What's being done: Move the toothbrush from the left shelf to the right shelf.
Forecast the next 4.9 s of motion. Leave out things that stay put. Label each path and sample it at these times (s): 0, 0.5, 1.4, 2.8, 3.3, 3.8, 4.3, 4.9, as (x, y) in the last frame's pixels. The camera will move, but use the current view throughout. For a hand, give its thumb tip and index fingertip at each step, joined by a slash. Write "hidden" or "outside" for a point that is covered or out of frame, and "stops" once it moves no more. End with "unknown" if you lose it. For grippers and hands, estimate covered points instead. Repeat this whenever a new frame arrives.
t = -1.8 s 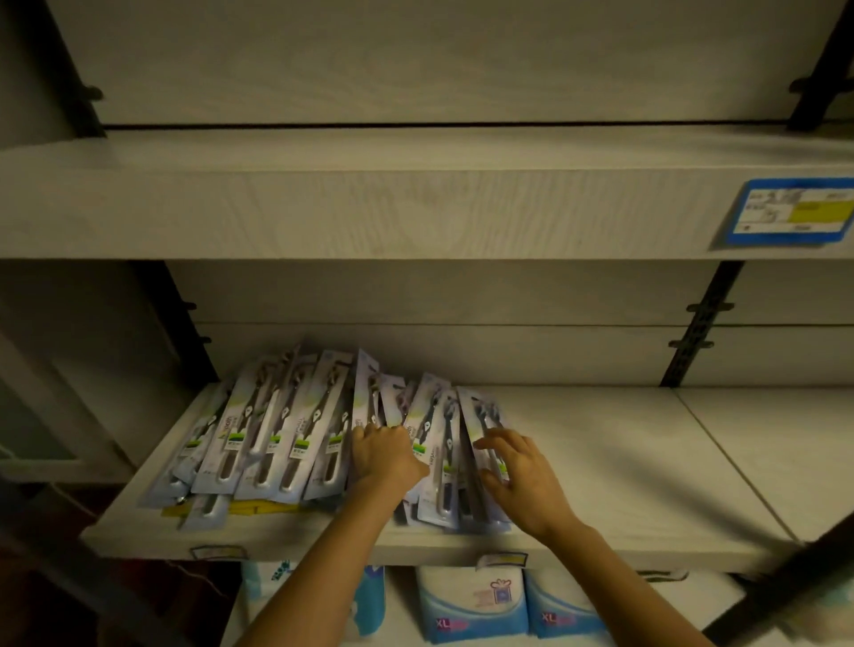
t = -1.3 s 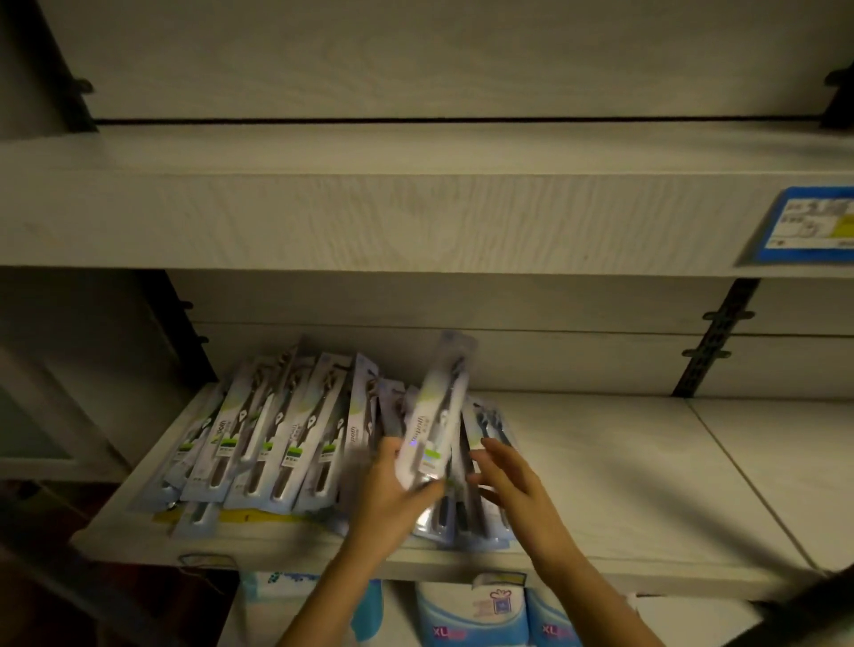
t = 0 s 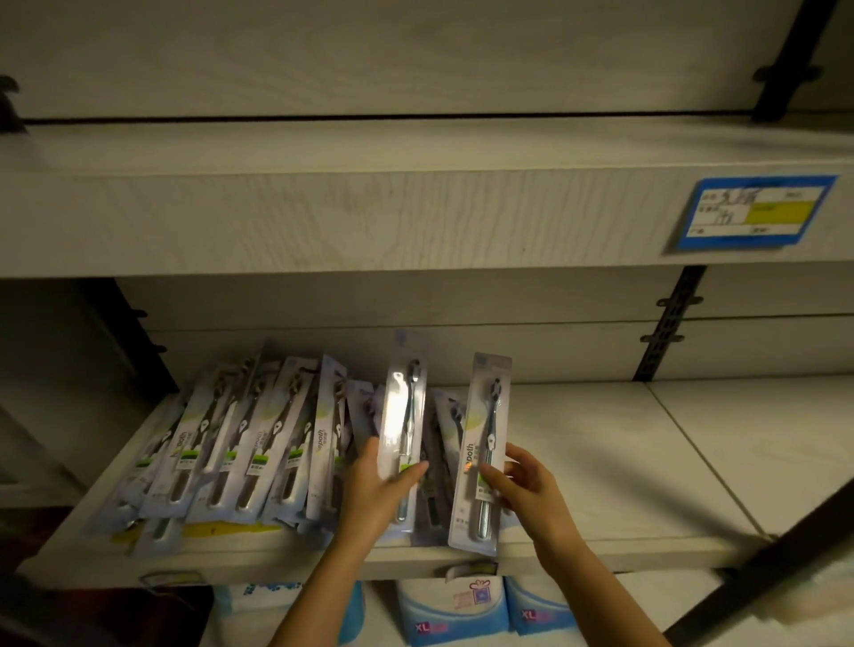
packaged blue toothbrush: (482, 454) (597, 458) (789, 496) (800, 445) (831, 448) outside outside hidden
packaged blue toothbrush: (402, 443) (511, 441) (688, 484) (791, 441) (820, 450) (767, 448) (756, 446) (756, 446)
left hand: (423, 465)/(406, 445) (530, 474)/(523, 447) (738, 537)/(718, 501) (853, 462)/(803, 444) outside/(826, 449) outside outside (794, 535)/(823, 536)
right hand: (482, 468)/(485, 447) (598, 481)/(606, 450) (811, 544)/(791, 510) (811, 457)/(799, 439) outside (796, 469)/(791, 461) outside outside

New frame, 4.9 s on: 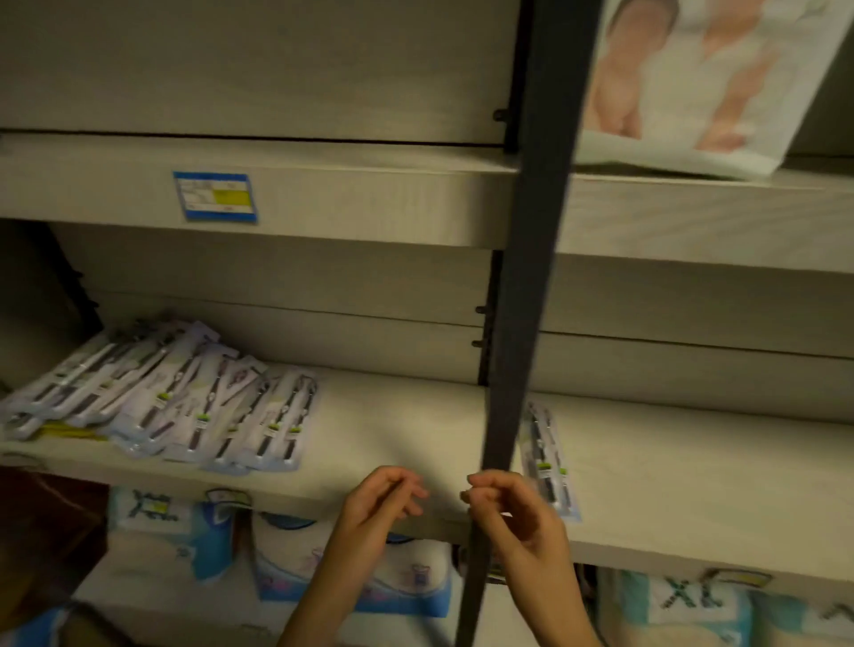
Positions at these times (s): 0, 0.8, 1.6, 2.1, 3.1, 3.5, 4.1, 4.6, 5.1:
packaged blue toothbrush: (274, 420) (274, 420) (256, 386) (291, 402) (277, 381) (316, 397) (555, 504) (586, 458) (553, 441)
packaged blue toothbrush: (298, 423) (298, 423) (298, 423) (295, 408) (252, 371) (289, 389) (456, 480) (551, 441) (524, 464)
left hand: (407, 484)/(422, 485) (191, 445)/(189, 444) (241, 423)/(245, 410) (271, 420)/(276, 421) (213, 436)/(223, 403) (247, 471)/(255, 435) (474, 626)/(465, 555) (574, 515)/(560, 483) (550, 506)/(530, 489)
right hand: (472, 497)/(466, 491) (235, 439)/(226, 430) (257, 416)/(275, 408) (270, 414)/(282, 407) (252, 421)/(266, 400) (274, 457)/(305, 424) (540, 609)/(543, 543) (573, 479)/(591, 474) (547, 461)/(562, 465)

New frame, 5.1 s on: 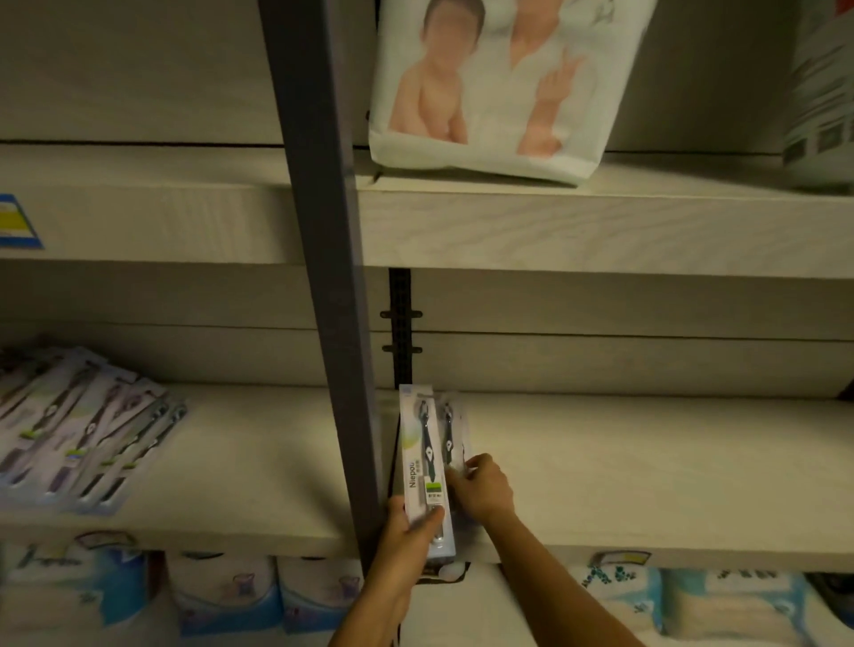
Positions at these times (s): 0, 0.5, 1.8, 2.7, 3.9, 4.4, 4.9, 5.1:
packaged blue toothbrush: (454, 443) (428, 454) hidden hidden hidden hidden hidden hidden
packaged blue toothbrush: (426, 470) (463, 467) (473, 452) (473, 452) hidden hidden hidden hidden
packaged blue toothbrush: (117, 451) (117, 451) (117, 451) (117, 451) (120, 443) (73, 437) (146, 444) (144, 446)
toothbrush pack with white printed back: hidden hidden hidden (47, 436) (66, 435) (47, 433) (47, 433) (77, 430)
left hand: (440, 512)/(425, 496) (468, 526)/(462, 502) (305, 536)/(322, 535) (63, 492)/(71, 484) (120, 466)/(114, 450) (65, 496)/(57, 448) (133, 505)/(135, 458) (119, 470)/(119, 437)
right hand: (446, 464)/(464, 466) (465, 502)/(469, 504) (388, 523)/(383, 504) (44, 494)/(25, 481) (75, 466)/(52, 464) (59, 463)/(81, 458) (132, 464)/(146, 457) (130, 471)/(140, 462)

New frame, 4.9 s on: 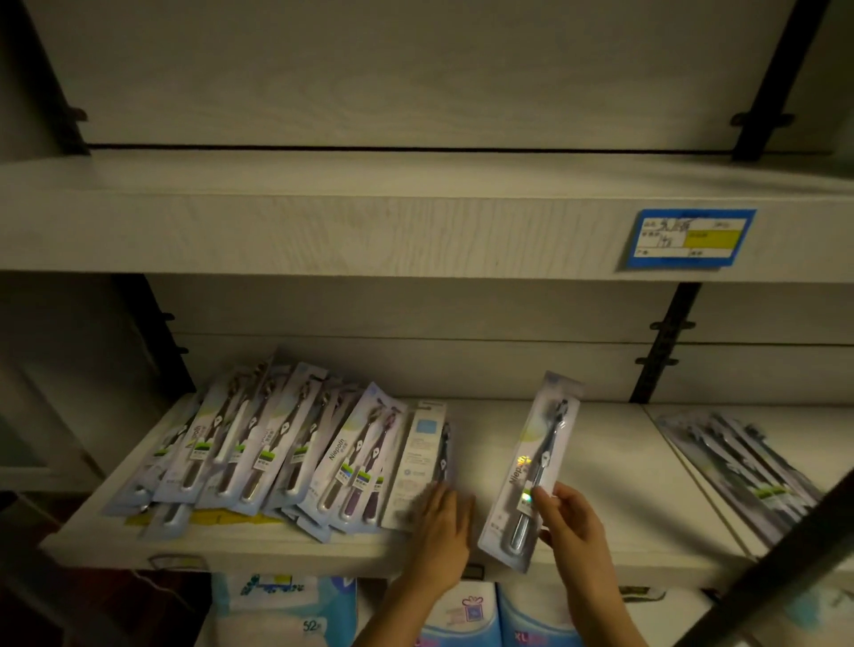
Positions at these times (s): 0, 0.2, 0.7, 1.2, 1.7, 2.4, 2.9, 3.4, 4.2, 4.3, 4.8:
packaged blue toothbrush: (531, 471) (524, 472) (506, 474) (518, 475) (685, 525) outside outside (810, 470) hidden hidden hidden
packaged blue toothbrush: (444, 456) (444, 456) (448, 457) (433, 467) (579, 518) outside outside (851, 481) outside (840, 470) outside
left hand: (487, 534)/(456, 482) (447, 495)/(424, 459) (458, 514)/(439, 497) (468, 527)/(452, 488) (622, 600)/(610, 551) outside outside outside/(843, 487) outside/(850, 492) outside/(847, 480) outside
right hand: (532, 493)/(530, 484) (524, 500)/(523, 490) (508, 499)/(509, 489) (523, 507)/(519, 488) (706, 589)/(697, 552) outside outside (826, 473)/(820, 474) outside (853, 508)/outside outside

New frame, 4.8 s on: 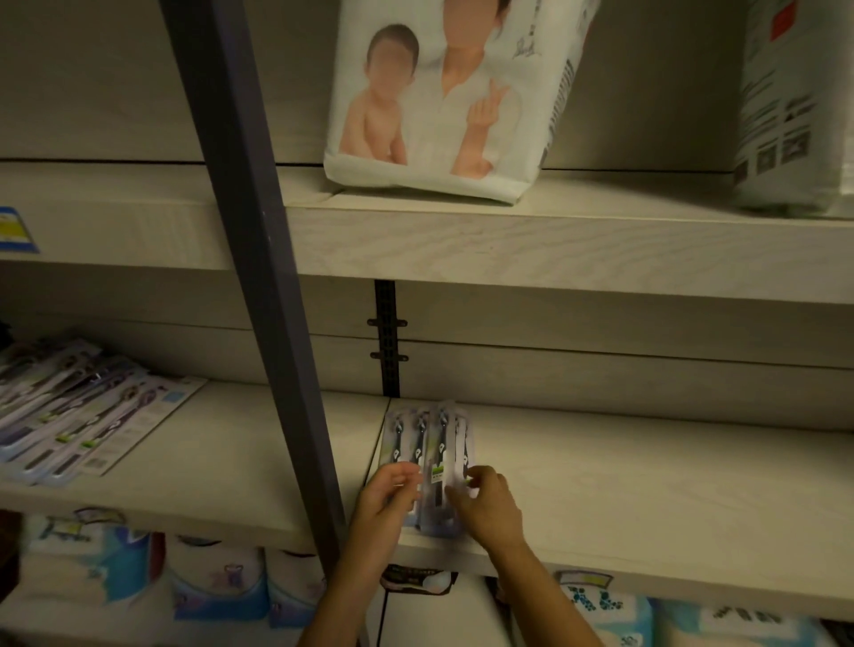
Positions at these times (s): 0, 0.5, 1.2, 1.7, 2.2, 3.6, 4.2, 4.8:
packaged blue toothbrush: (440, 467) (378, 463) hidden hidden hidden hidden hidden hidden
packaged brown toothbrush: (7, 396) (7, 396) (7, 396) (7, 396) (9, 393) (51, 403) stops
left hand: (419, 481)/(426, 473) (319, 489)/(338, 485) (10, 473)/(23, 475) outside outside (19, 396)/(22, 373) (28, 395)/(40, 372) (47, 398)/(42, 367)
right hand: (446, 482)/(462, 470) (362, 494)/(354, 488) (60, 461)/(52, 453) outside outside outside/(16, 390) outside/(12, 389) outside/(17, 391)

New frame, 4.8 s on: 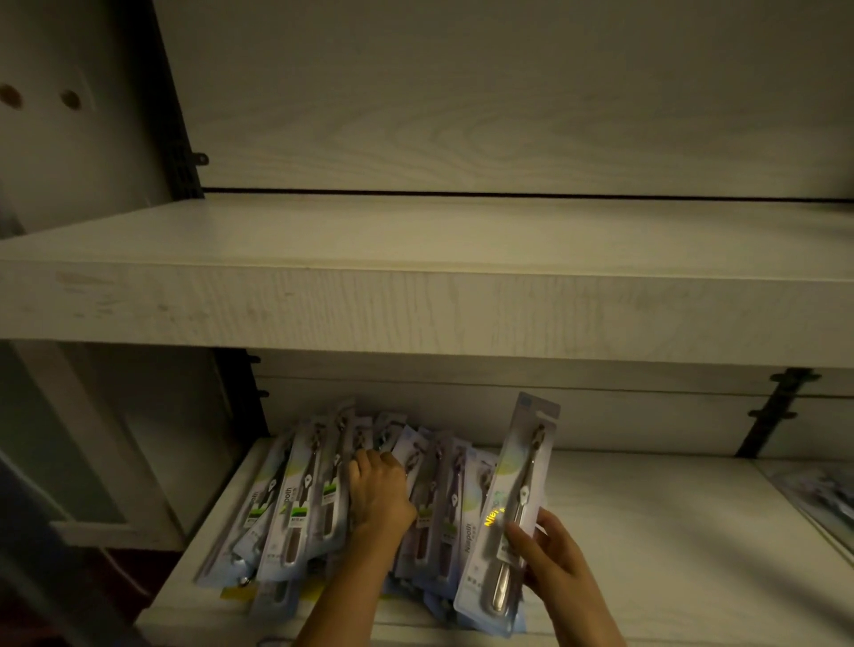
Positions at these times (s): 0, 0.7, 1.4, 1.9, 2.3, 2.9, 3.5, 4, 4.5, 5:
packaged brown toothbrush: (508, 512) (506, 519) (534, 522) (725, 614) outside outside outside outside hidden hidden
packaged brown toothbrush: (404, 480) (427, 486) hidden hidden hidden hidden hidden hidden outside outside
left hand: (414, 496)/(383, 452) (423, 469)/(402, 440) (445, 482)/(439, 455) (636, 602)/(623, 563) outside outside outside outside outside outside
right hand: (501, 532)/(502, 507) (499, 536)/(499, 512) (540, 553)/(536, 513) outside/(763, 604) outside outside outside outside outside outside

